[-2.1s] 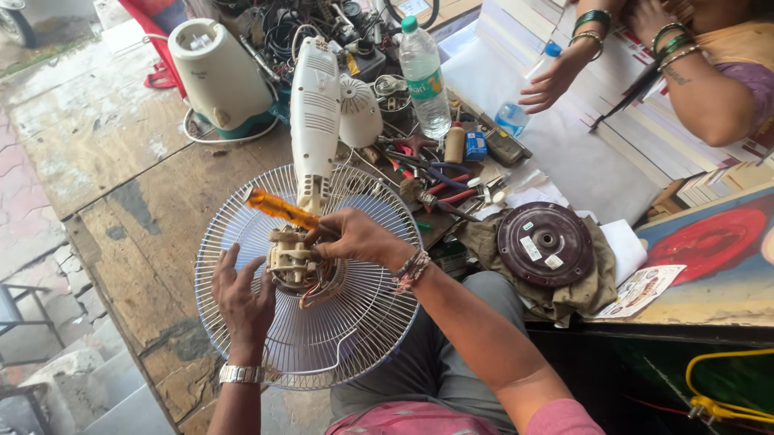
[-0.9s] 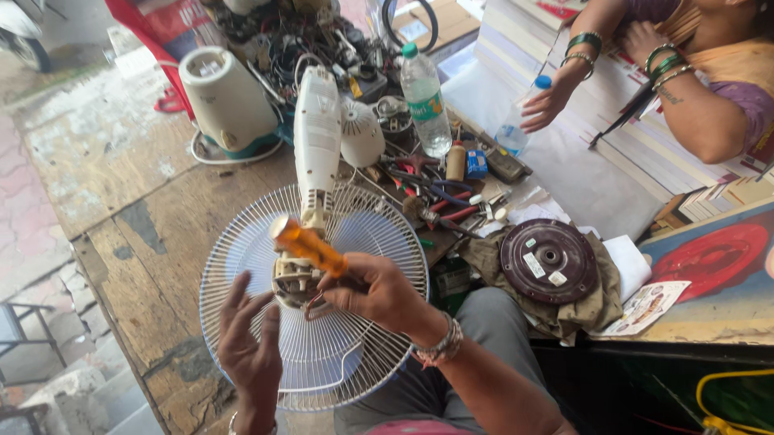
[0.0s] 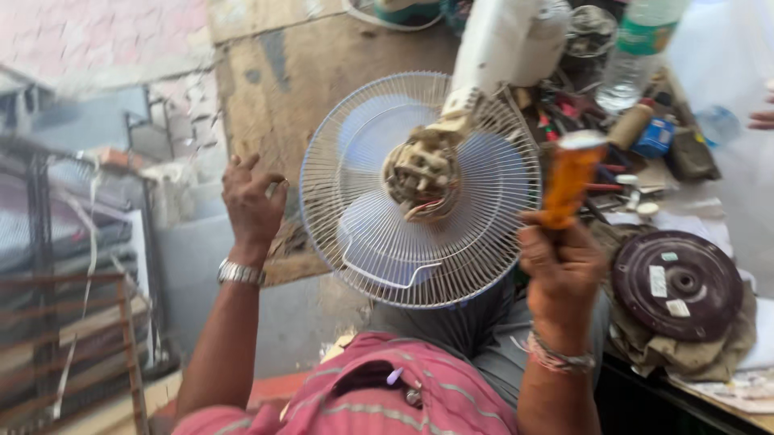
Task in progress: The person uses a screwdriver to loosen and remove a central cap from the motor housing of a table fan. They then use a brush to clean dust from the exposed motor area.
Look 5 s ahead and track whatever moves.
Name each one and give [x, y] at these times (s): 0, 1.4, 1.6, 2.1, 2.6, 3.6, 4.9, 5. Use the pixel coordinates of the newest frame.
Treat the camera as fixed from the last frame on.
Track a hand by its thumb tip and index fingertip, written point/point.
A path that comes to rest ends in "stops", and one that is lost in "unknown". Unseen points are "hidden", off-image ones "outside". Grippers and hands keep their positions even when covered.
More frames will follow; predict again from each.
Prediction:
orange screwdriver handle: [570, 181] [633, 198] [609, 198] [568, 194] [561, 192] [555, 219] [610, 260] [587, 261]
left hand: [288, 178]/[284, 171] [437, 191]/[398, 151] [439, 189]/[407, 141] [438, 195]/[415, 132] [437, 194]/[424, 125] [421, 199]/[410, 132] [438, 194]/[421, 125] [426, 200]/[417, 125]
right hand: [525, 231]/[527, 217] [588, 214]/[603, 199] [569, 216]/[584, 199] [542, 216]/[550, 200] [537, 216]/[544, 199] [539, 228]/[561, 215] [572, 250]/[622, 238] [556, 254]/[595, 243]

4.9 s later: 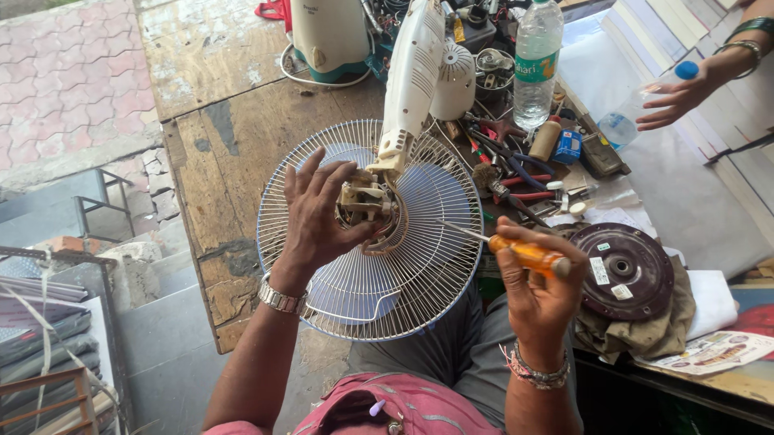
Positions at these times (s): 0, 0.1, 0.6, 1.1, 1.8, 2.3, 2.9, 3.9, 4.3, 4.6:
white table fan with blue blades: [374, 216] [372, 217] [369, 216] [369, 215] [376, 217] [372, 220] [354, 230] [377, 238] stops
orange screwdriver handle: [530, 255] [512, 260] [612, 322] [546, 272] [500, 236] [492, 227] [503, 239] [489, 321] [543, 265] [585, 189]
metal screwdriver shaft: [466, 232] [466, 236] [578, 217] [531, 165] [480, 165] [512, 163] [552, 175] [514, 257] [469, 209] [471, 205]
left hand: [382, 225]/[356, 167] [373, 232]/[353, 167] [370, 235]/[345, 161] [404, 225]/[351, 172] [349, 202]/[317, 171] [307, 232]/[276, 214] [285, 236]/[257, 223] [322, 192]/[303, 157] [370, 247]/[339, 187] [396, 223]/[373, 187]
right hand: [499, 253]/[534, 234] [488, 259]/[514, 243] [592, 321]/[647, 321] [523, 272]/[563, 244] [481, 233]/[487, 225] [485, 202]/[479, 199] [501, 223]/[489, 216] [485, 304]/[481, 301] [523, 267]/[547, 247] [563, 189]/[619, 167]

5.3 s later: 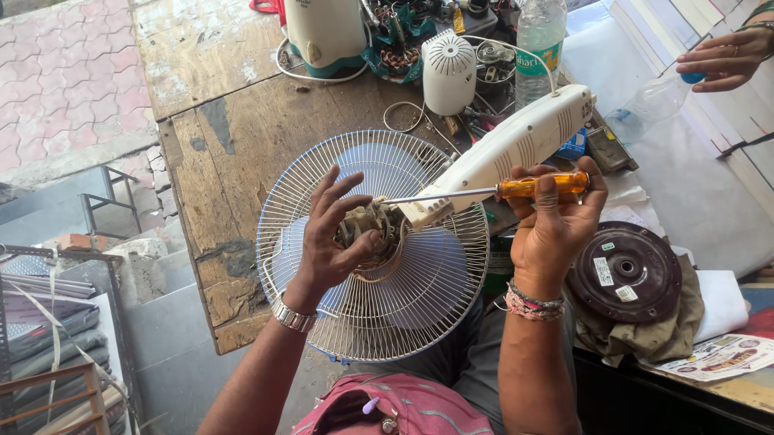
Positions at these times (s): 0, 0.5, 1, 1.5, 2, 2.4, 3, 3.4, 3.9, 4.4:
orange screwdriver handle: [543, 185] [545, 185] [528, 187] [526, 181] [552, 174] [624, 204] [432, 249] [430, 229] [576, 214] [563, 258]
metal screwdriver shaft: [440, 196] [440, 197] [429, 198] [428, 194] [401, 218] [374, 242] [319, 290] [291, 265] [349, 321] [446, 294]
left hand: [376, 236]/[371, 205] [378, 236]/[373, 204] [373, 232]/[368, 201] [371, 233]/[369, 203] [368, 235]/[367, 203] [367, 228]/[359, 203] [364, 277]/[378, 243] [316, 265]/[338, 252] [358, 280]/[370, 286] [426, 319]/[405, 331]
right hand: [546, 179]/[582, 158] [547, 178]/[581, 158] [533, 176]/[553, 159] [532, 176]/[541, 151] [563, 173]/[577, 150] [634, 205]/[663, 188] [455, 235]/[448, 215] [457, 216]/[444, 201] [599, 216]/[618, 179] [571, 265]/[601, 198]

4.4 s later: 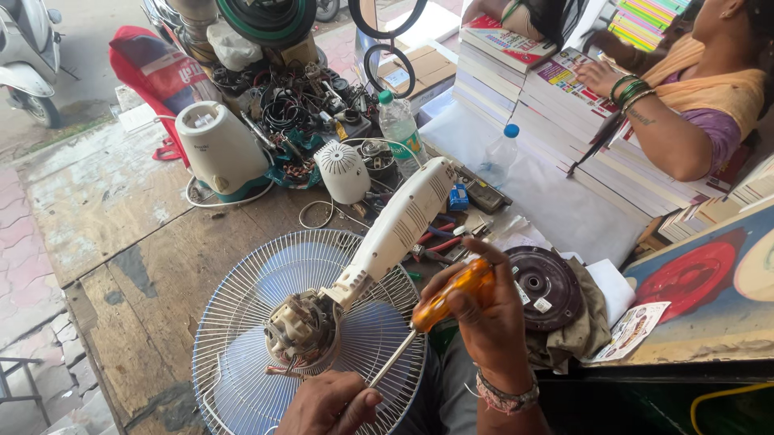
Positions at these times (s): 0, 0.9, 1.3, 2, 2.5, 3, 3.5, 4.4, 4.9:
orange screwdriver handle: [453, 295] [467, 279] [440, 291] [460, 285] [449, 288] [470, 265] [458, 259] [435, 298] [392, 332]
metal screwdriver shaft: [389, 361] [382, 355] [385, 360] [379, 357] [381, 358] [383, 326] [394, 315] [382, 353] [375, 347]
left hand: [377, 392]/[364, 414] [370, 386]/[349, 410] [372, 394]/[350, 413] [365, 392]/[346, 411] [368, 392]/[344, 407] [364, 372]/[338, 385] [379, 351]/[346, 371] [369, 378]/[348, 399] [373, 373]/[351, 385]
right hand: [458, 298]/[463, 241] [469, 282]/[481, 232] [443, 295]/[452, 244] [463, 290]/[472, 240] [450, 295]/[461, 243] [488, 258]/[490, 221] [473, 255]/[476, 216] [437, 304]/[440, 260] [394, 333]/[396, 288]

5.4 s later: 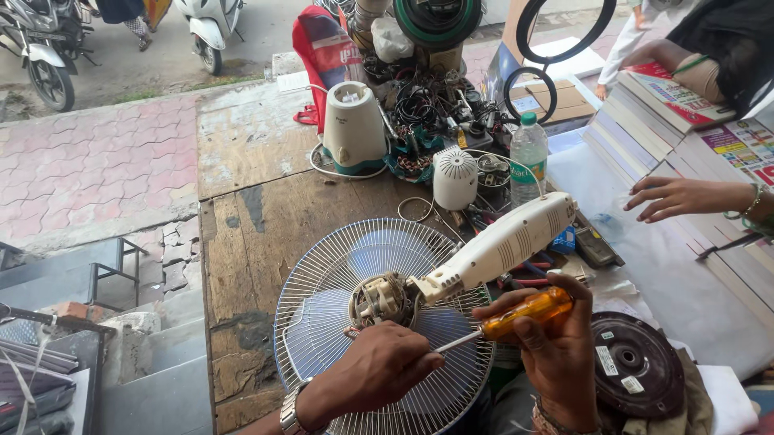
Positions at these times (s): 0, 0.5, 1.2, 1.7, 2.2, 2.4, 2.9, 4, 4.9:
orange screwdriver handle: [527, 312] [602, 291] [538, 268] [536, 266] [536, 268] [526, 268] [520, 258] [513, 249] [525, 262]
metal screwdriver shaft: [455, 343] [500, 281] [452, 275] [452, 277] [450, 279] [458, 279] [441, 274] [442, 271] [450, 279]
left hand: [441, 364]/[408, 376] [397, 303]/[377, 272] [397, 308]/[386, 276] [397, 309]/[389, 280] [397, 309]/[390, 281] [397, 310]/[391, 280] stops
right hand: [525, 319]/[543, 272] [596, 287]/[645, 262] [534, 262]/[569, 241] [531, 262]/[564, 241] [530, 264]/[556, 247] [560, 251]/[542, 252] [543, 242]/[524, 246] [533, 228]/[525, 221] [570, 241]/[551, 236]

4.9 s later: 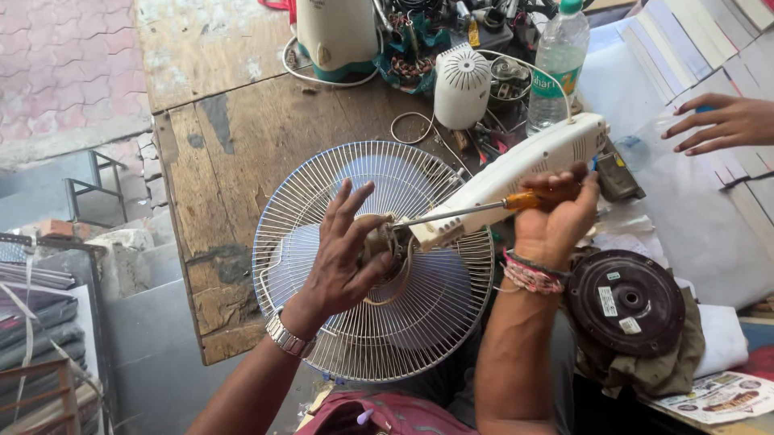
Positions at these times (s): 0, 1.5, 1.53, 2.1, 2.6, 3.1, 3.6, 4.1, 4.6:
orange screwdriver handle: [541, 197] [537, 184] [537, 182] [540, 182] [542, 183] [531, 183] [534, 191] stops
right hand: [599, 174]/[578, 168] [603, 145]/[582, 158] [599, 151]/[579, 158] [581, 141]/[546, 152] [536, 194]/[528, 173] [537, 188]/[537, 164] [527, 200]/[526, 177] [508, 205]/[523, 180] [512, 212]/[526, 180]

